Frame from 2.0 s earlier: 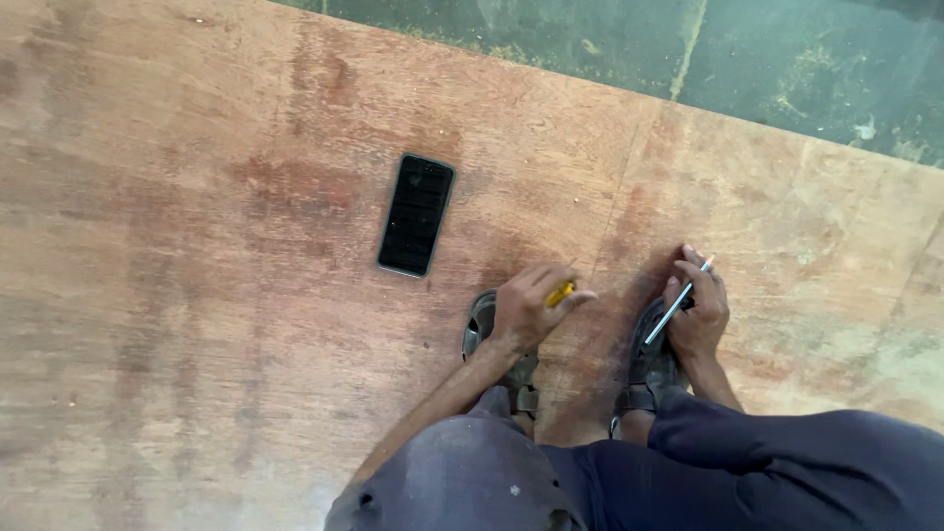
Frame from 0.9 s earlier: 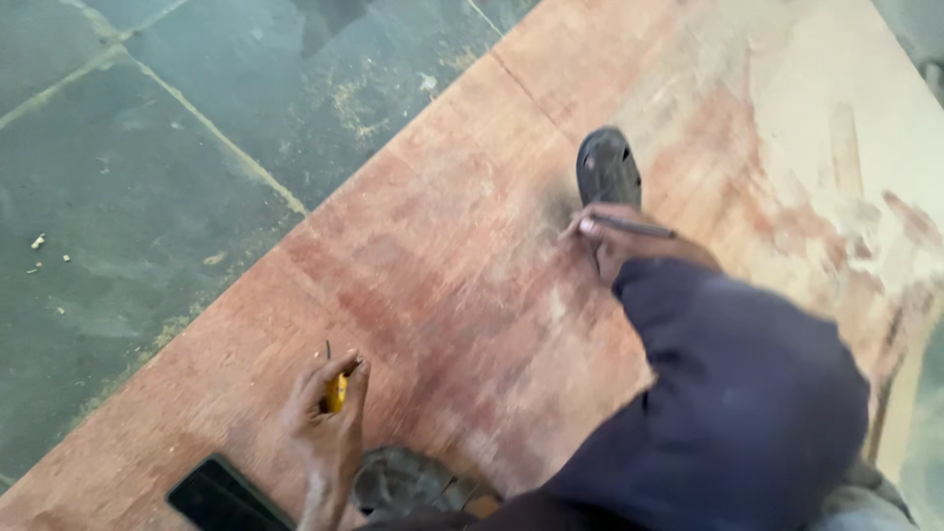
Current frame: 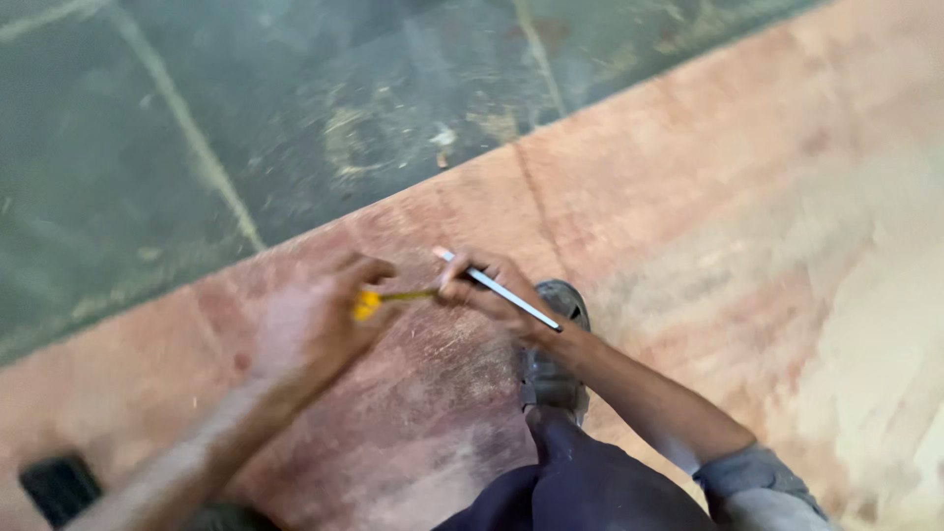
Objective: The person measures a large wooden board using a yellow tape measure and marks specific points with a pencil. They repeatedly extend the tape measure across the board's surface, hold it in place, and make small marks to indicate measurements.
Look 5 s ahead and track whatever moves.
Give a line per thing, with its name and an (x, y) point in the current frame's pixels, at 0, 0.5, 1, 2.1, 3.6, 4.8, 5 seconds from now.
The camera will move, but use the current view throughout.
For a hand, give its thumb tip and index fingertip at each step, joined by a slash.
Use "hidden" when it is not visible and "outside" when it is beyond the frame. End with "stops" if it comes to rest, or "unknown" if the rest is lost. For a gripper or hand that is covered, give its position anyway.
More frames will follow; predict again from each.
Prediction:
yellow tape measure: (364, 305) (189, 485) (232, 476) (319, 343) (274, 219) (281, 216) (263, 231)
striped pencil: (499, 291) (563, 209) (421, 243) (639, 180) (562, 140) (545, 152) (570, 163)
left hand: (390, 310)/(382, 277) (234, 467)/(235, 463) (211, 427)/(226, 426) (330, 316)/(327, 321) (287, 208)/(281, 207) (271, 210)/(269, 213) (277, 210)/(274, 214)
right hand: (446, 284)/(445, 282) (526, 172)/(519, 180) (401, 229)/(376, 215) (613, 158)/(627, 154) (564, 109)/(597, 90) (560, 124)/(561, 130) (590, 132)/(596, 124)

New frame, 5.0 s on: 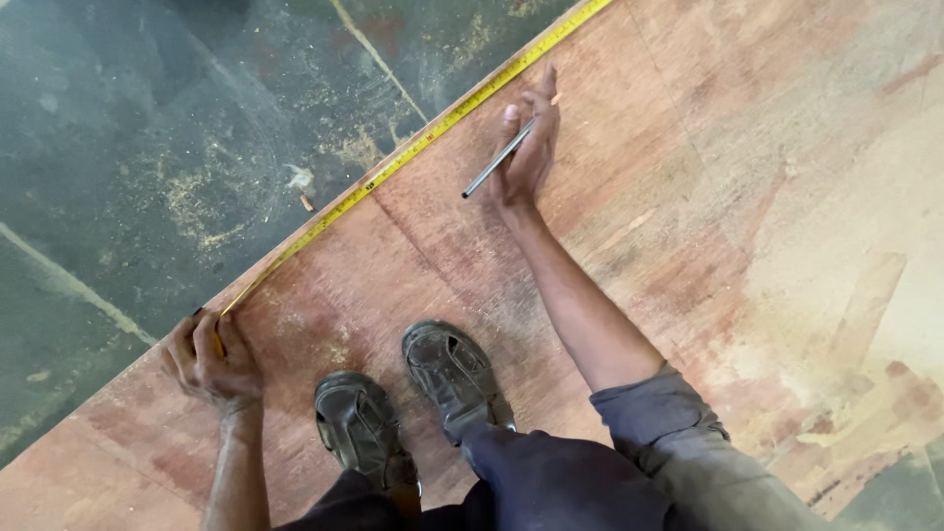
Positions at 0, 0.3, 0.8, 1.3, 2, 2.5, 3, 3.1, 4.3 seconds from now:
yellow tape measure: (217, 342) (218, 339) (197, 354) (215, 337) (269, 309) (265, 364) (282, 392) (284, 391) (290, 380)
striped pencil: (507, 150) (531, 156) (561, 240) (479, 199) (458, 231) (494, 252) (499, 223) (502, 213) (500, 210)
left hand: (221, 315)/(221, 319) (222, 317)/(221, 321) (209, 333)/(201, 337) (225, 330)/(211, 333) (246, 309)/(229, 318) (272, 339)/(266, 340) (290, 364)/(283, 369) (290, 365)/(284, 369) (298, 356)/(294, 358)
right hand: (516, 109)/(523, 89) (530, 119)/(543, 81) (537, 191)/(530, 169) (476, 163)/(472, 136) (448, 198)/(447, 168) (476, 204)/(473, 186) (462, 198)/(468, 190) (454, 198)/(459, 192) (453, 217)/(444, 215)

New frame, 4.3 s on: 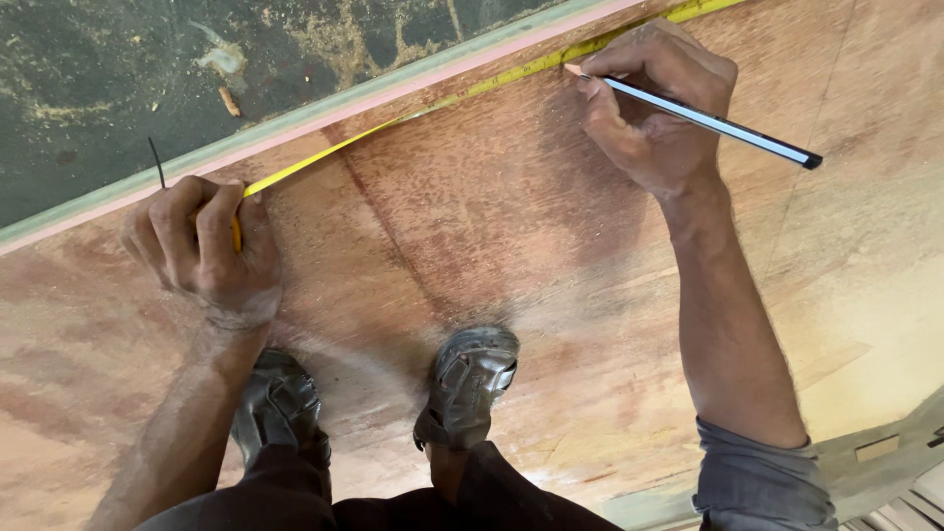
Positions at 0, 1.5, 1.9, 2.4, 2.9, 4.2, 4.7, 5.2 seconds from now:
yellow tape measure: (233, 229) (164, 202) (156, 191) (167, 171) (193, 160) (197, 226) (204, 233) (215, 221)
striped pencil: (693, 115) (559, 98) (524, 63) (507, 65) (500, 74) (572, 65) (566, 64) (578, 38)
left hand: (250, 194)/(241, 192) (174, 157)/(165, 151) (160, 132)/(140, 134) (155, 123)/(142, 126) (164, 133)/(146, 125) (225, 194)/(220, 196) (229, 202)/(225, 203) (223, 195)/(208, 197)
right hand: (600, 78)/(592, 69) (544, 31)/(536, 35) (524, 19)/outside (508, 21)/outside (502, 40)/outside (481, 30)/(467, 19) (474, 27)/(460, 17) (476, 5)/outside

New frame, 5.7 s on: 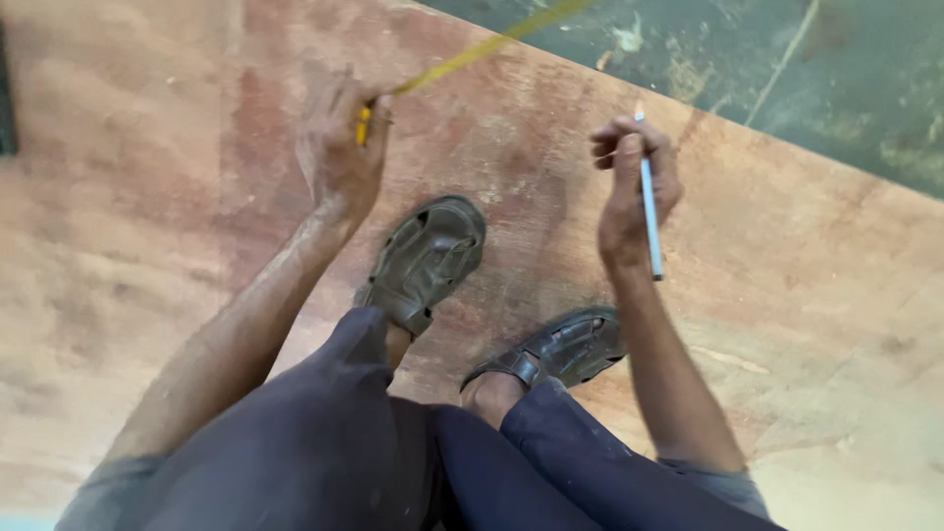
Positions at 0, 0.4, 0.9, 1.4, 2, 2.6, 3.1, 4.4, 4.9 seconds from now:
yellow tape measure: (361, 124) (376, 165) (620, 212) (731, 163) (707, 164) (719, 160) (701, 155) (651, 132) (592, 115)
striped pencil: (649, 195) (771, 245) (677, 225) (743, 186) (718, 188) (752, 189) (741, 186) (697, 179) (667, 167)
left hand: (394, 100)/(385, 102) (406, 129)/(408, 136) (549, 114)/(558, 131) (401, 165)/(406, 140) (617, 167)/(637, 101) (625, 144)/(641, 99) (627, 144)/(638, 97) (612, 154)/(628, 111) (602, 157)/(613, 123)
right hand: (641, 142)/(630, 129) (720, 173)/(704, 166) (631, 178)/(630, 169) (721, 135)/(733, 129) (710, 140)/(718, 140) (732, 152)/(739, 143) (719, 145)/(726, 134) (678, 128)/(687, 126) (624, 107)/(627, 91)

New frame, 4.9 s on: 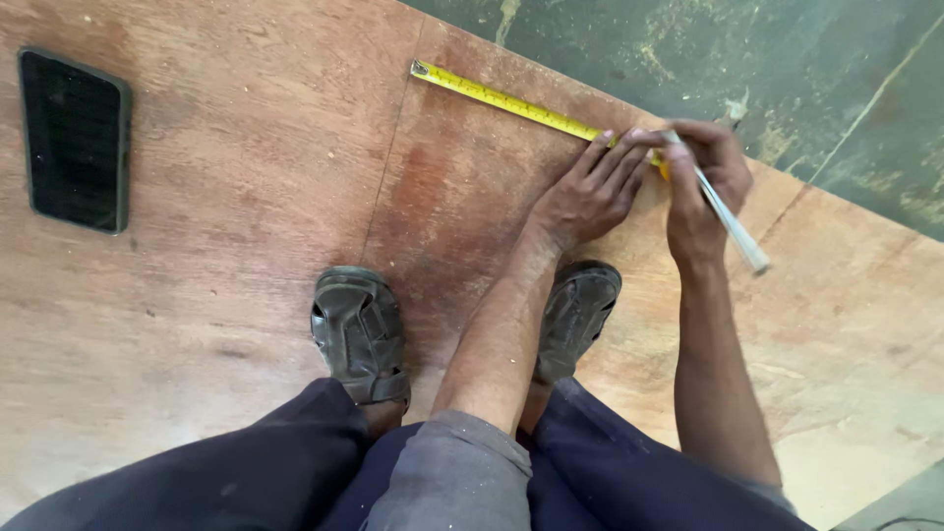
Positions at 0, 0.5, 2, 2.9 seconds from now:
yellow tape measure: (673, 167) (673, 167) (679, 192) (743, 180)
striped pencil: (717, 202) (658, 145) (665, 226) (740, 221)
left hand: (630, 186)/(638, 152) (614, 202)/(624, 178) (630, 202)/(643, 163) (646, 195)/(667, 155)
right hand: (669, 146)/(670, 132) (587, 129)/(591, 124) (660, 173)/(666, 173) (714, 186)/(721, 172)

